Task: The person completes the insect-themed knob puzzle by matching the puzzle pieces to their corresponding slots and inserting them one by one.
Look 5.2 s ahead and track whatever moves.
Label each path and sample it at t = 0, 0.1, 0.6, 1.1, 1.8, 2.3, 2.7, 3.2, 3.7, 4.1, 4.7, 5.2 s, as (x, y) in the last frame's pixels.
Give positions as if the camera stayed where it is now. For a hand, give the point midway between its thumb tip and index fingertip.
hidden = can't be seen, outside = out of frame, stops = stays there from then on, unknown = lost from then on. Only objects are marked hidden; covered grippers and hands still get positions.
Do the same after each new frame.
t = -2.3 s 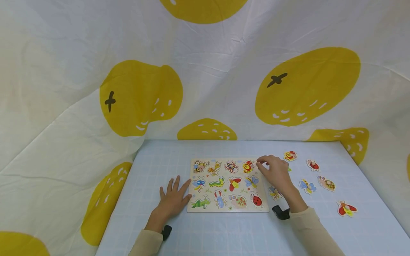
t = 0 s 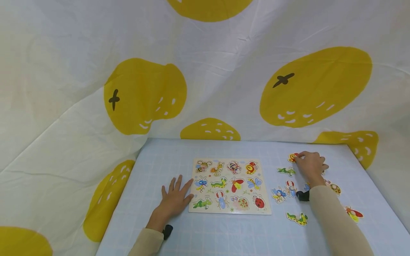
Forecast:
red and yellow firefly puzzle piece: (294, 157) (294, 158) (294, 157) (292, 158) (278, 160) (266, 163) (259, 165) (252, 168) stops
right hand: (300, 159) (300, 159) (300, 159) (298, 160) (282, 160) (270, 164) (263, 165) (256, 168) (253, 169) stops

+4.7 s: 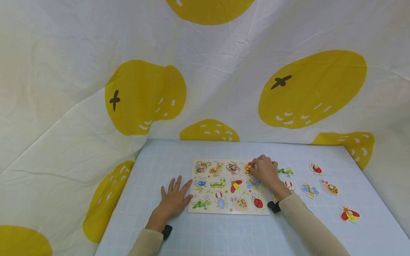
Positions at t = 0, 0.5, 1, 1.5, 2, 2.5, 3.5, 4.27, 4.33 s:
right hand: (251, 169) (251, 169) (253, 168) (262, 170) (271, 177) (278, 190) (279, 198) stops

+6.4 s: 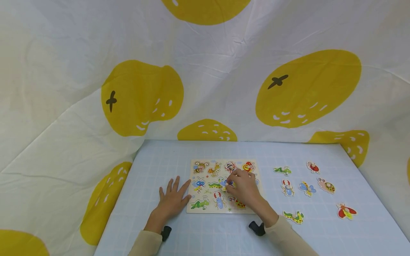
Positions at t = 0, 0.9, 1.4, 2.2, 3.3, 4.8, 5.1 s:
blue dragonfly puzzle piece: (224, 184) (201, 183) stops
right hand: (227, 188) (203, 184) (197, 186) (197, 188) (209, 176) (272, 194) (283, 201)

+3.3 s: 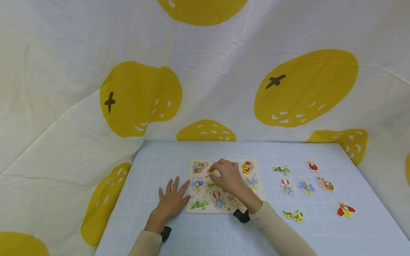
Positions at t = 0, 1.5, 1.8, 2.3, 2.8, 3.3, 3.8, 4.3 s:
green caterpillar puzzle piece: (293, 215) (293, 215) (293, 215) (293, 215) (292, 215) (292, 214) (291, 212) (282, 203)
right hand: (208, 176) (272, 193) (283, 200) (292, 214) (293, 218) (293, 219) (291, 216) (282, 206)

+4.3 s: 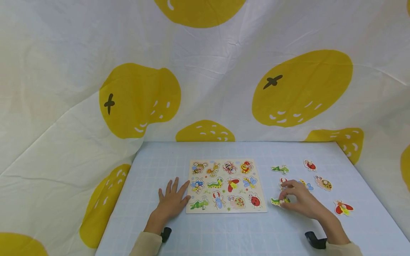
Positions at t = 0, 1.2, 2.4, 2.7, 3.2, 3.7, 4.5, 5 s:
green caterpillar puzzle piece: (281, 202) (240, 183) (214, 183) stops
right hand: (281, 205) (242, 186) (214, 186) (213, 186) (213, 187) (213, 187) (222, 177) (234, 178)

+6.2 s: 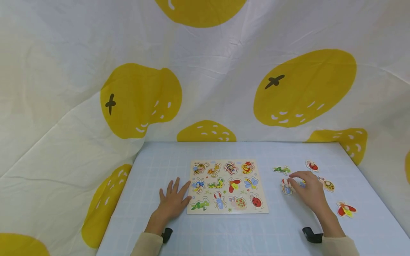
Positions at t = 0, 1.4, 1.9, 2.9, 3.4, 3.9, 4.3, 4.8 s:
red-winged moth puzzle piece: (346, 209) (345, 209) (343, 209) (332, 201) (310, 192) (289, 188) (275, 186) (263, 184)
right hand: (291, 180) (348, 212) (352, 217) (336, 205) (314, 194) (292, 190) (278, 187) (265, 185)

